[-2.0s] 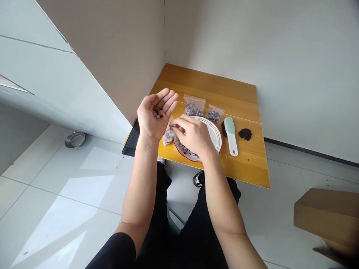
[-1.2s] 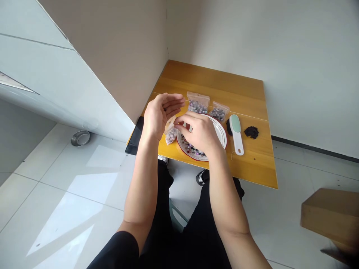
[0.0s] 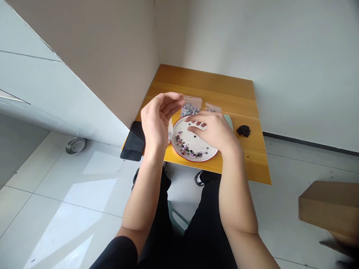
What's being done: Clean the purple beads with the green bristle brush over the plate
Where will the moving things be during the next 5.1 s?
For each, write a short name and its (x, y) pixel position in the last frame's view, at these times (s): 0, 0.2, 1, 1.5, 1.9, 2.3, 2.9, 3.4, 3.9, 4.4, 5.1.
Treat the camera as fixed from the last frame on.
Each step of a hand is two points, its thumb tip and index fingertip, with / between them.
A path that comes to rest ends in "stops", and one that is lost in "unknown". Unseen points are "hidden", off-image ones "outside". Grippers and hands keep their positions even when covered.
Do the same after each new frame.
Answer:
green and white bristle brush: (229, 123) (229, 123) (229, 123) (229, 123) (229, 123) (229, 123) (229, 123) (231, 132) (237, 115) (212, 126) (211, 121)
handful of purple beads: hidden hidden (190, 150) (191, 151) (193, 145) (194, 140) (197, 131) (198, 130) (199, 128) hidden hidden
left hand: (165, 93)/(179, 98) (175, 94)/(190, 99) (178, 95)/(195, 100) (195, 107)/(206, 112) (191, 111)/(201, 115) (194, 114)/(205, 118) (188, 116)/(204, 115) (186, 113)/(207, 109) (189, 111)/(206, 107) (186, 112)/(204, 106) (179, 113)/(200, 105)
right hand: (190, 129)/(185, 123) (195, 132)/(192, 127) (189, 149)/(180, 149) (194, 149)/(192, 151) (196, 145)/(191, 150) (200, 130)/(194, 129) (206, 129)/(194, 125) (225, 134)/(229, 132) (233, 126)/(232, 111) (210, 134)/(206, 120) (210, 130)/(205, 117)

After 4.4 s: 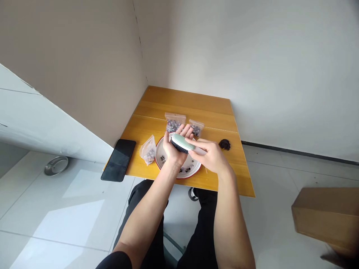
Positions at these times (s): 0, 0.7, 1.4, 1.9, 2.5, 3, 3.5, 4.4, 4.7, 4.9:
left hand: (168, 130)/(184, 124) (162, 132)/(180, 124) (160, 131)/(178, 122) (161, 131)/(179, 124) (160, 131)/(179, 123) (158, 131)/(176, 122) (160, 132)/(177, 122) stops

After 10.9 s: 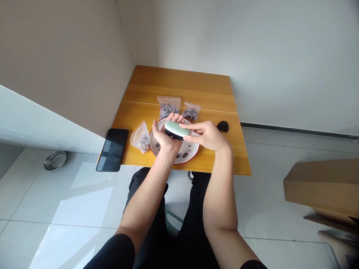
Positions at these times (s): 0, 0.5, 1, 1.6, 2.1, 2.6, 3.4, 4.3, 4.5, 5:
green and white bristle brush: (181, 131) (179, 128) (181, 129) (181, 130) (210, 116) (214, 128) (211, 127) stops
small black cloth: (223, 126) (223, 126) (223, 126) (223, 126) (223, 126) (223, 126) (226, 123) (175, 131) stops
right hand: (184, 138)/(179, 124) (182, 137)/(178, 122) (185, 137)/(180, 123) (185, 138)/(180, 124) (206, 122)/(207, 112) (208, 126)/(216, 118) (225, 124)/(226, 120) (180, 133)/(172, 129) stops

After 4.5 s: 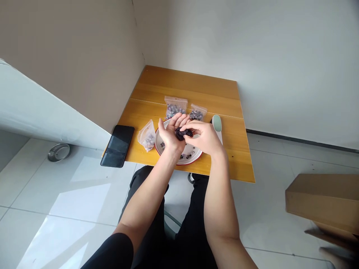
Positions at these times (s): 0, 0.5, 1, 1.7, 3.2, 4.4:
small black cloth: (183, 134) (183, 134) (185, 132) (182, 133) (181, 134) (229, 137)
left hand: (161, 118)/(180, 115) (165, 118)/(183, 116) (168, 118)/(184, 117) (166, 118)/(180, 117) (163, 118)/(178, 116) (124, 100)/(135, 89)
right hand: (186, 136)/(178, 131) (185, 135)/(177, 129) (186, 133)/(177, 127) (184, 133)/(173, 129) (184, 134)/(174, 130) (199, 119)/(202, 109)

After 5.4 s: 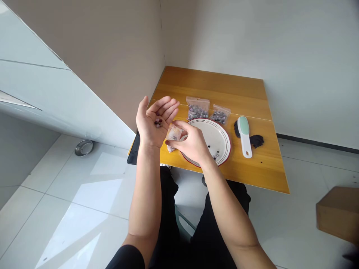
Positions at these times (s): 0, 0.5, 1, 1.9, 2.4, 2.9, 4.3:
left hand: (146, 95)/(165, 97) (155, 92)/(176, 100) (156, 91)/(177, 100) (168, 91)/(188, 97) (196, 97)/(214, 106) (215, 113)/(222, 123) (204, 116)/(212, 124)
right hand: (167, 142)/(170, 123) (168, 143)/(173, 123) (169, 144)/(173, 122) (207, 148)/(207, 138) (201, 158)/(201, 156) (204, 155)/(200, 157) (216, 147)/(214, 149)

